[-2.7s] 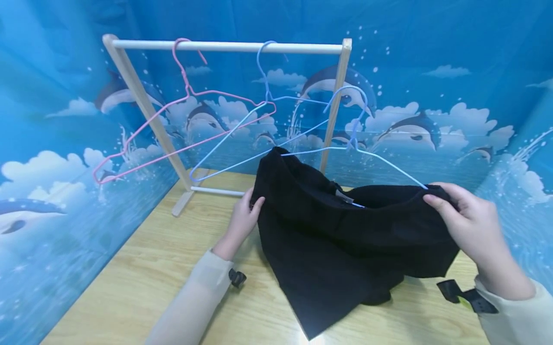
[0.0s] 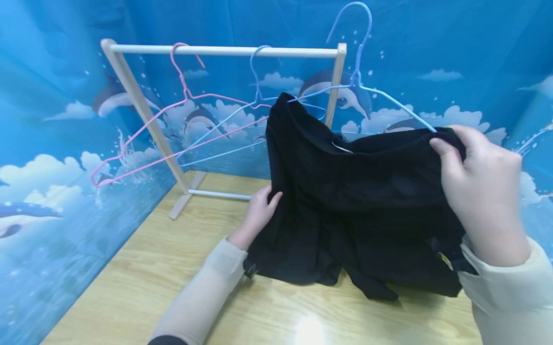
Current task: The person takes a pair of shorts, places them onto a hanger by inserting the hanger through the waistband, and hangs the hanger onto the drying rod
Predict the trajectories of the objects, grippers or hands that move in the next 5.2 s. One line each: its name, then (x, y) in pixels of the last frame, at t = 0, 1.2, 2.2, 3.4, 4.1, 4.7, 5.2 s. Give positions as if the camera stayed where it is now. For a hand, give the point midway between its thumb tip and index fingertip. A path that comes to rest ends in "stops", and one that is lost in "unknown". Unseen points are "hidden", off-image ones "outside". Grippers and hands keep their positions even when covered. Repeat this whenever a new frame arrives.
black shorts: (354, 204) (332, 195) (328, 205) (331, 206) stops
light blue wire hanger: (355, 88) (331, 88) (330, 103) (331, 106) (330, 107) stops
left hand: (280, 191) (265, 190) (260, 195) (262, 196) (261, 196) (256, 189) (256, 189)
right hand: (443, 134) (404, 121) (394, 140) (390, 146) (387, 149) (387, 151) (382, 156)

